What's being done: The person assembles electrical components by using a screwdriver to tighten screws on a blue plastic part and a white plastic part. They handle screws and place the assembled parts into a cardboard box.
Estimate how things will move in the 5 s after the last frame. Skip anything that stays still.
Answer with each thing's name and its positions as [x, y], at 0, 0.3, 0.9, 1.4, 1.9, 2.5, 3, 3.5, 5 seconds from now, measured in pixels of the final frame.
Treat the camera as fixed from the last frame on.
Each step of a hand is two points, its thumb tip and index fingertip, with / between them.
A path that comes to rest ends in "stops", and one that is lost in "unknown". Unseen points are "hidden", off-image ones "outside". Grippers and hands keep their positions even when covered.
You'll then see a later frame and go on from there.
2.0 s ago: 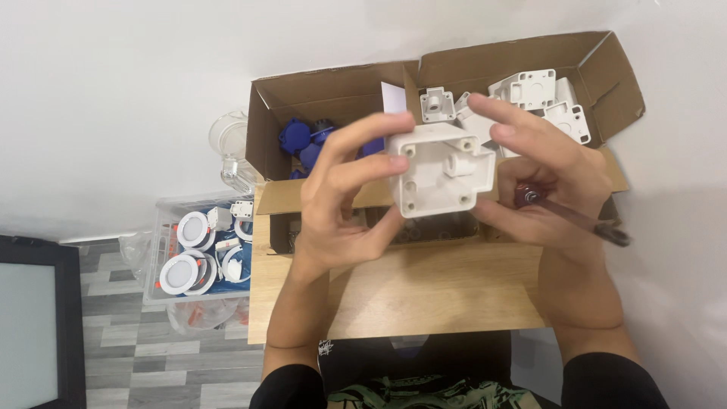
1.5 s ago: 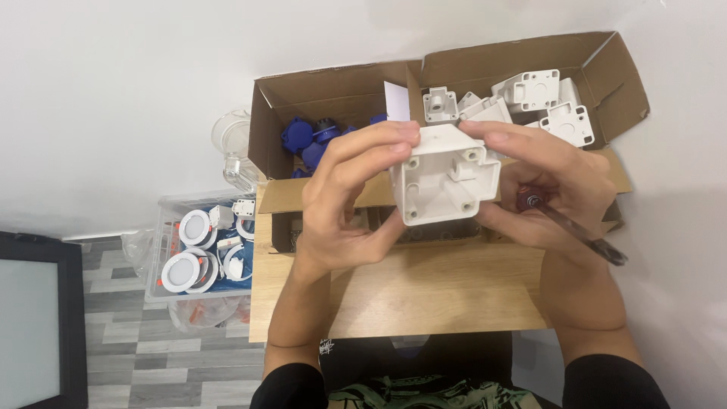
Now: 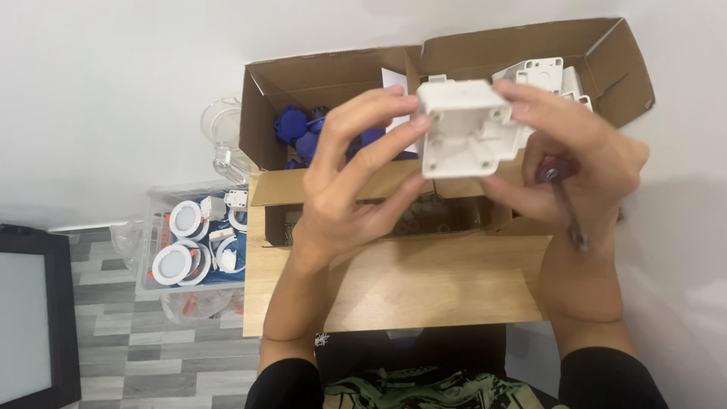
white plastic housing: [468, 128] [517, 62] [484, 62] stops
orange-handled screwdriver: [562, 199] [599, 112] [514, 64] [553, 114] [401, 253] [433, 267] [444, 274] [464, 272] [464, 272]
white socket with blue lid: hidden hidden hidden hidden [212, 226] [212, 226] [220, 252] [228, 279] outside
left hand: [429, 163]/[417, 121] [398, 146]/[392, 130] [396, 171]/[389, 161] [450, 240]/[457, 218] [242, 273]/[249, 261] [267, 217]/[253, 208] [274, 202]/[272, 192] [250, 278]/[231, 265] outside/[454, 384]
right hand: [481, 152]/[516, 111] [515, 91]/[566, 42] [506, 78]/[507, 34] [508, 109]/[501, 111] [410, 259]/[402, 251] [436, 260]/[435, 261] [452, 274]/[457, 258] [453, 293]/[449, 284] outside/[448, 383]

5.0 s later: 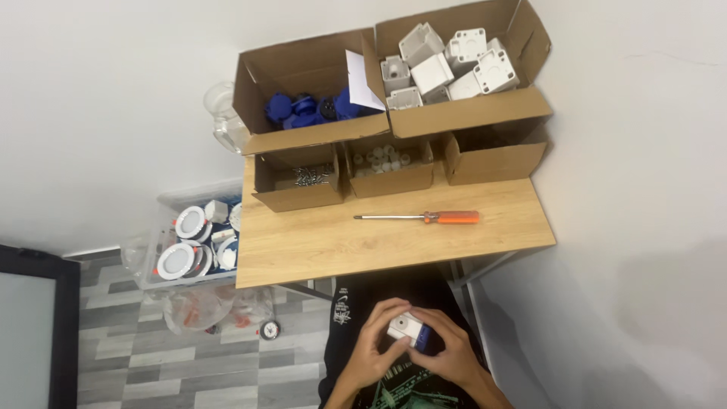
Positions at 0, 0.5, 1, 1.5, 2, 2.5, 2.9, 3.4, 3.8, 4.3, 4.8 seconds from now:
orange-handled screwdriver: [418, 217] [418, 217] [418, 217] [418, 217] [418, 217] [418, 217] [418, 217] [418, 217] [418, 217] [423, 221] [488, 260]
white socket with blue lid: [409, 331] [378, 305] [360, 284] [359, 242] [364, 236] [366, 234] [364, 236] [364, 239] [359, 237] [369, 235] [360, 228]
small white threaded cap: [401, 324] [380, 320] [373, 312] [373, 244] [369, 241] [361, 223] [353, 206] hidden hidden hidden hidden
left hand: [409, 337]/[413, 307] [383, 323]/[385, 313] [380, 317]/[376, 303] [376, 253]/[372, 232] [370, 252]/[367, 225] [370, 246]/[372, 239] [368, 214]/[362, 202] [356, 169]/[355, 149] [352, 228]/[349, 211] [399, 264]/[397, 235] [390, 258]/[386, 234]
right hand: [407, 343]/[410, 311] [385, 337]/[386, 303] [376, 325]/[377, 297] [378, 261]/[381, 231] [377, 262]/[376, 234] [375, 261]/[376, 233] [375, 263]/[374, 231] [377, 263]/[375, 234] [376, 269]/[374, 231] [443, 228]/[440, 213] [525, 263]/[532, 256]

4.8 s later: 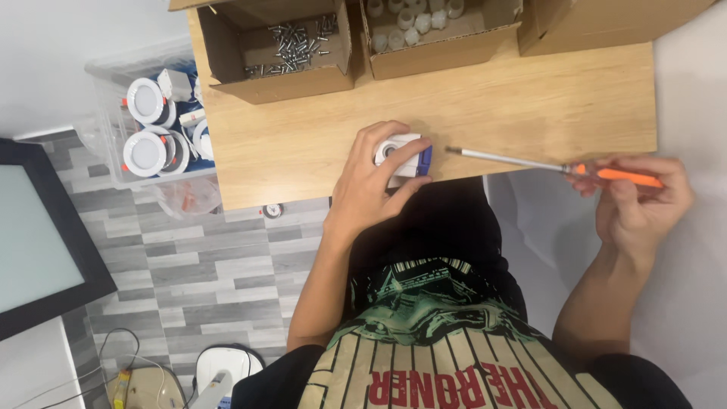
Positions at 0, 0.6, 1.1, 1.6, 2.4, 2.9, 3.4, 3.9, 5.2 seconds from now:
orange-handled screwdriver: [557, 168] [531, 184] [527, 187] [524, 186] [524, 187] [522, 191] [521, 194] [524, 187] [527, 189]
left hand: [430, 176]/[427, 142] [430, 176]/[425, 144] [429, 175]/[425, 144] [429, 174]/[425, 144] [429, 173]/[424, 142] [412, 177]/[423, 144] stops
right hand: [616, 179]/[625, 164] [590, 191]/[593, 178] [591, 183]/[574, 183] [556, 204]/[571, 191] [561, 201]/[570, 190] [566, 198]/[568, 188] [581, 182]/[561, 189] [563, 206]/[576, 183] [563, 212]/[582, 188]

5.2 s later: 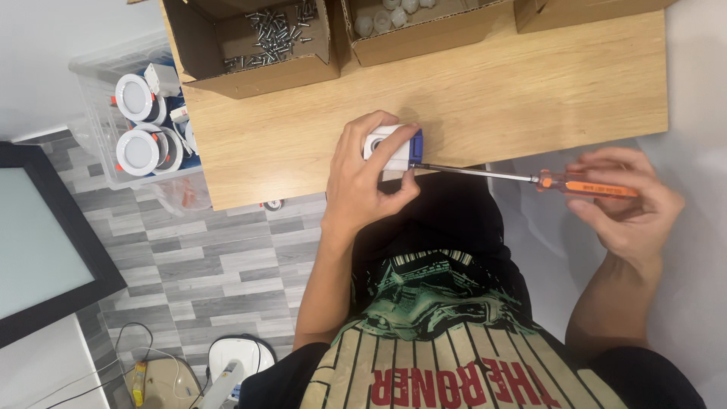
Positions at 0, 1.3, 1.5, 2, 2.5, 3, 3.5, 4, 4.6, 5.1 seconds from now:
orange-handled screwdriver: [529, 178] [529, 175] [526, 176] [534, 177] [552, 178] [578, 178] [574, 158] [542, 163] [533, 159] [526, 160]
white socket with blue lid: [393, 149] [393, 150] [393, 149] [394, 152] [400, 156] [400, 156] [393, 158] [386, 153] [386, 154] [384, 161]
left hand: [407, 167]/[413, 128] [408, 166]/[415, 130] [407, 165]/[415, 129] [412, 164]/[416, 130] [419, 159]/[414, 155] [273, 52]/[251, 66] [422, 181]/[395, 131] [405, 169]/[390, 150] [414, 172]/[401, 138] [417, 176]/[407, 139]
right hand: [567, 202]/[587, 176] [571, 191]/[590, 170] [589, 167]/[571, 162] [586, 190]/[597, 182] [613, 195]/[623, 189] [641, 208]/[646, 198] [665, 175]/[664, 162] [626, 168]/[622, 159] [609, 157]/[604, 151] [582, 165]/[575, 159]

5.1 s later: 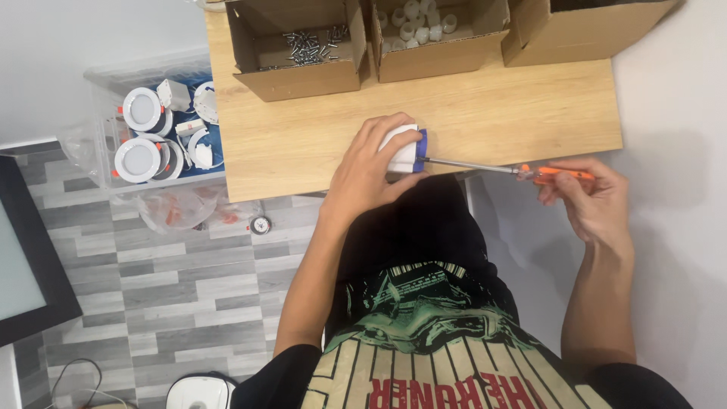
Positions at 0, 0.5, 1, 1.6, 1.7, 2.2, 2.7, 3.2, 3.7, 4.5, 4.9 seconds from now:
orange-handled screwdriver: [511, 170] [510, 170] [509, 171] [508, 175] [506, 173] [505, 173] [505, 173] [511, 167] [515, 159] stops
left hand: [425, 171]/[421, 136] [426, 174]/[426, 138] [427, 173]/[426, 136] [428, 170]/[425, 134] [427, 171]/[424, 135] [416, 161]/[425, 137] [417, 161]/[428, 135] [415, 163]/[425, 138] [413, 163]/[423, 140] stops
right hand: [557, 173]/[551, 169] [570, 170]/[548, 161] [539, 193]/[552, 182] [548, 178]/[549, 173] [545, 185]/[550, 178] [549, 170]/[544, 171] [560, 167]/[537, 173] [541, 186]/[553, 172] [556, 156]/[556, 156] [554, 157]/[561, 148] [564, 143]/[552, 154]

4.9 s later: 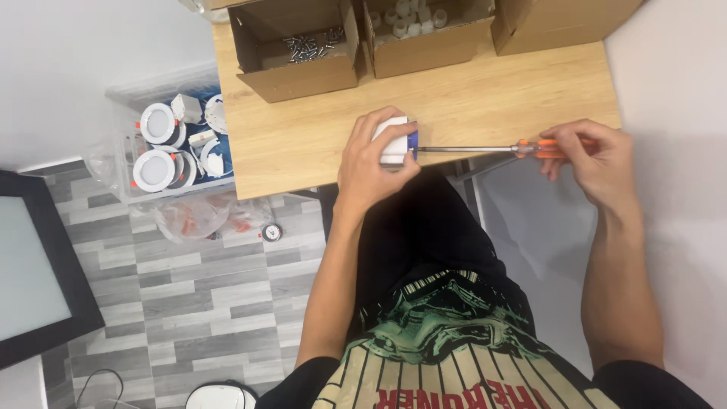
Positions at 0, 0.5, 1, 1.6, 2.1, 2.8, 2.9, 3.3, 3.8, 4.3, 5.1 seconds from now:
orange-handled screwdriver: [510, 149] [519, 155] [521, 169] [541, 139] [539, 138] [536, 140] [536, 142] [531, 150] [523, 148] [516, 148] [513, 152]
white socket with blue lid: [394, 141] [393, 141] [386, 141] [402, 125] [402, 125] [397, 128] [397, 128] [400, 125] stops
small metal screw: [413, 149] [412, 151] [406, 152] [335, 70] hidden hidden hidden hidden hidden hidden hidden
left hand: [406, 153]/[415, 129] [409, 155]/[411, 130] [404, 154]/[405, 130] [329, 71]/[331, 71] [336, 78]/[327, 76] [425, 146]/[408, 114] [427, 146]/[409, 115] [421, 135]/[412, 125] [423, 134]/[421, 120] [418, 132]/[424, 120] [415, 133]/[424, 120]
right hand: [557, 128]/[546, 140] [581, 143]/[558, 122] [560, 170]/[570, 153] [581, 139]/[596, 127] [592, 134]/[598, 128] [602, 135]/[605, 123] [603, 136]/[604, 126] [597, 143]/[596, 134] [584, 141]/[583, 133] [561, 145]/[560, 130] [565, 141]/[549, 135]

